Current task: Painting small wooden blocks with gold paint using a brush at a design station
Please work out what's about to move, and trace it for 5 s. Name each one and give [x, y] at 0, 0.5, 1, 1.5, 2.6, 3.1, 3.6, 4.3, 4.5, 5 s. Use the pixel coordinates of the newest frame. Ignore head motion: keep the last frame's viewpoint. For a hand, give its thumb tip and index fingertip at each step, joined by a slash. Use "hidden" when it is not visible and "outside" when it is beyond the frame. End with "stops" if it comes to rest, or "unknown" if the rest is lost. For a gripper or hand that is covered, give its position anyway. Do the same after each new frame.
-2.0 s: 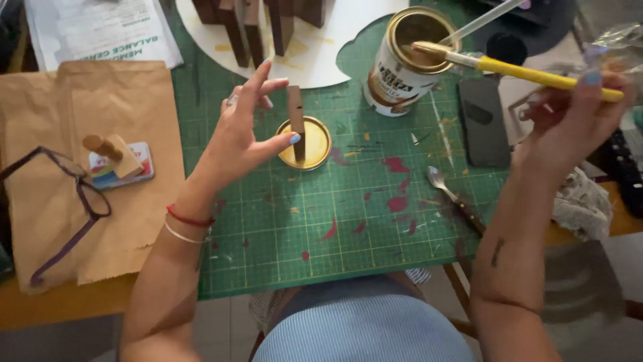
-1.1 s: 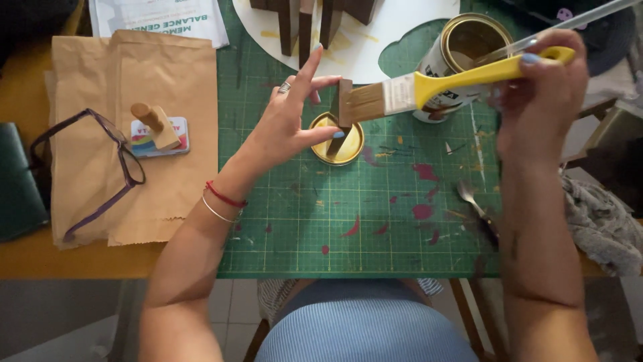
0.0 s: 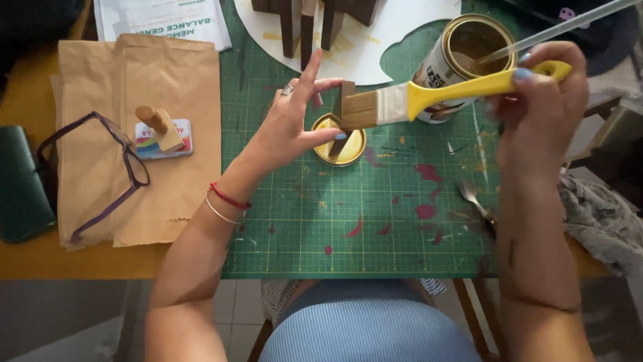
yellow-handled paintbrush: [454, 92] [482, 98] [421, 103] [426, 118] [404, 127] [472, 103] [469, 77] [476, 96] [476, 119] [393, 160]
left hand: [341, 134]/[317, 54] [337, 131]/[317, 52] [334, 132]/[320, 55] [329, 130]/[316, 53] [328, 131]/[317, 53] [342, 136]/[322, 53] [339, 136]/[318, 52] [338, 135]/[316, 51] [347, 131]/[315, 51] [353, 127]/[316, 54]
right hand: [514, 77]/[528, 67] [548, 99]/[568, 81] [450, 86]/[457, 83] [460, 104]/[463, 98] [435, 113]/[434, 113] [532, 102]/[546, 88] [536, 62]/[551, 51] [537, 86]/[554, 71] [534, 110]/[542, 102] [407, 177]/[419, 171]

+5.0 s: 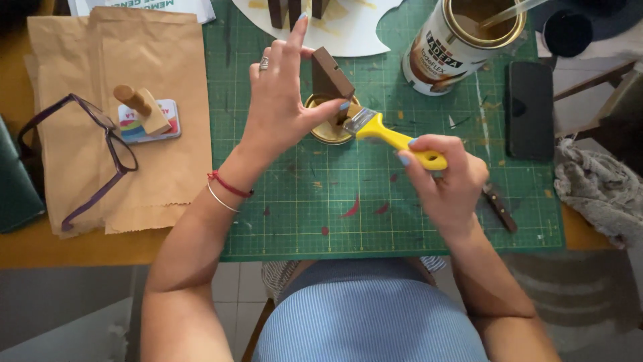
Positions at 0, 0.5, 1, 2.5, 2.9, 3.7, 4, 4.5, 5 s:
yellow-handled paintbrush: [389, 136] [389, 140] [421, 130] [382, 134] [377, 155] [424, 116] [445, 137] [424, 113] [432, 126]
small grooved brown wooden block: [331, 82] [329, 84] [336, 86] [342, 92] [342, 88] [339, 91] [342, 89] stops
left hand: [347, 102]/[302, 20] [346, 101]/[300, 24] [311, 74]/[316, 42] [302, 84]/[319, 70] [303, 78]/[322, 68] [304, 78]/[320, 70] [303, 78]/[321, 70] [308, 96]/[329, 90] [315, 106]/[347, 98]
right hand: [404, 154]/[417, 147] [407, 158]/[420, 149] [452, 146]/[465, 143] [389, 157]/[400, 142] [385, 180]/[396, 164] [456, 161]/[465, 138] [495, 184]/[490, 160] [466, 138]/[466, 127] [470, 142]/[476, 136]

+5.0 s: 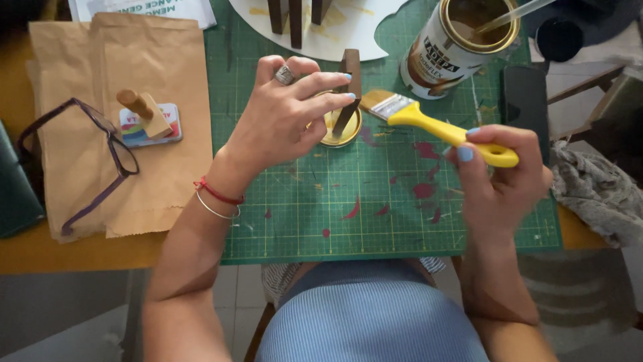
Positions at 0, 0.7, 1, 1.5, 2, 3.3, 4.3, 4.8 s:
yellow-handled paintbrush: [434, 127] [390, 149] [391, 163] [409, 144] [427, 144] [419, 159] [424, 120] [399, 146]
left hand: [318, 108]/[350, 100] [327, 114]/[353, 95] [327, 109]/[355, 95] [313, 97]/[350, 62] [314, 94]/[348, 58] [309, 109]/[343, 57] [298, 92]/[328, 51] [306, 95]/[334, 60]
right hand: [471, 142]/[476, 136] [405, 175]/[415, 164] [404, 183]/[415, 175] [429, 176]/[442, 162] [455, 180]/[468, 166] [448, 184]/[453, 174] [448, 143]/[456, 134] [420, 164]/[427, 154]

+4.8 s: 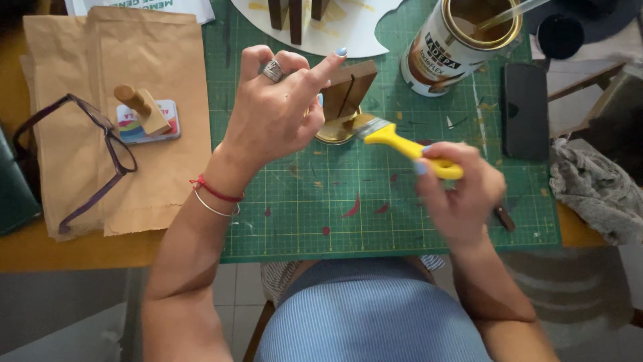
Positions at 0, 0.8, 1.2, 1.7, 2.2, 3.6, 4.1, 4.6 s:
yellow-handled paintbrush: [402, 145] [489, 127] [557, 40] [541, 38] [581, 36] [522, 98] [435, 134] [426, 142]
right hand: [423, 163]/[430, 153] [556, 169]/[554, 155] [616, 52]/[621, 49] [576, 40]/[580, 37] outside [608, 137]/[599, 133] [473, 176]/[480, 163] [467, 187]/[473, 169]

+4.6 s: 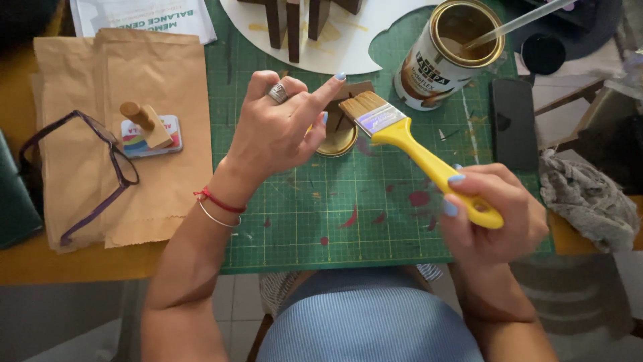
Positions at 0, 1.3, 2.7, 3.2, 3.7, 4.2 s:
yellow-handled paintbrush: [417, 154] [447, 123] [485, 77] [458, 103] [442, 125] [449, 127]
left hand: [315, 111]/[338, 79] [319, 110]/[338, 77] [321, 110]/[333, 87] [321, 109]/[327, 75] [347, 131]/[325, 51] [340, 132]/[336, 41]
right hand: [456, 196]/[461, 179] [503, 156]/[505, 145] [549, 78]/[553, 69] [520, 108]/[520, 97] [515, 127]/[507, 121] [530, 133]/[524, 127]

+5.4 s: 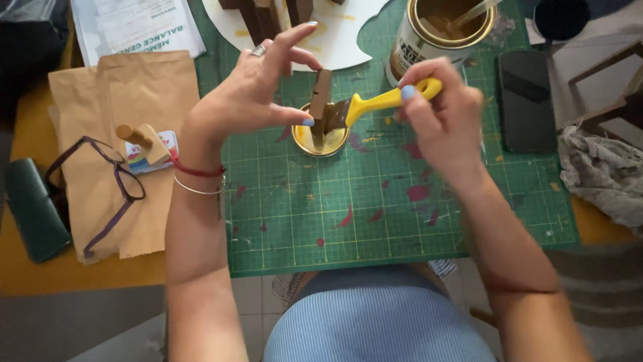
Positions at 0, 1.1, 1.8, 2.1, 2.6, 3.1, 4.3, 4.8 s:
yellow-handled paintbrush: [379, 103] [432, 109] [474, 127] [481, 27] [462, 54] stops
black smartphone: [526, 102] [526, 102] [526, 102] [526, 102] [526, 102] [526, 92] [513, 110] [513, 110]
left hand: [308, 122]/[313, 30] [308, 124]/[303, 29] [313, 122]/[300, 23] stops
right hand: [410, 85]/[403, 84] [488, 97]/[485, 95] [537, 169]/[536, 148] [501, 56]/[503, 43] [526, 84]/[599, 46] [500, 99]/[571, 57] [550, 143]/[561, 98] [538, 137]/[558, 86]

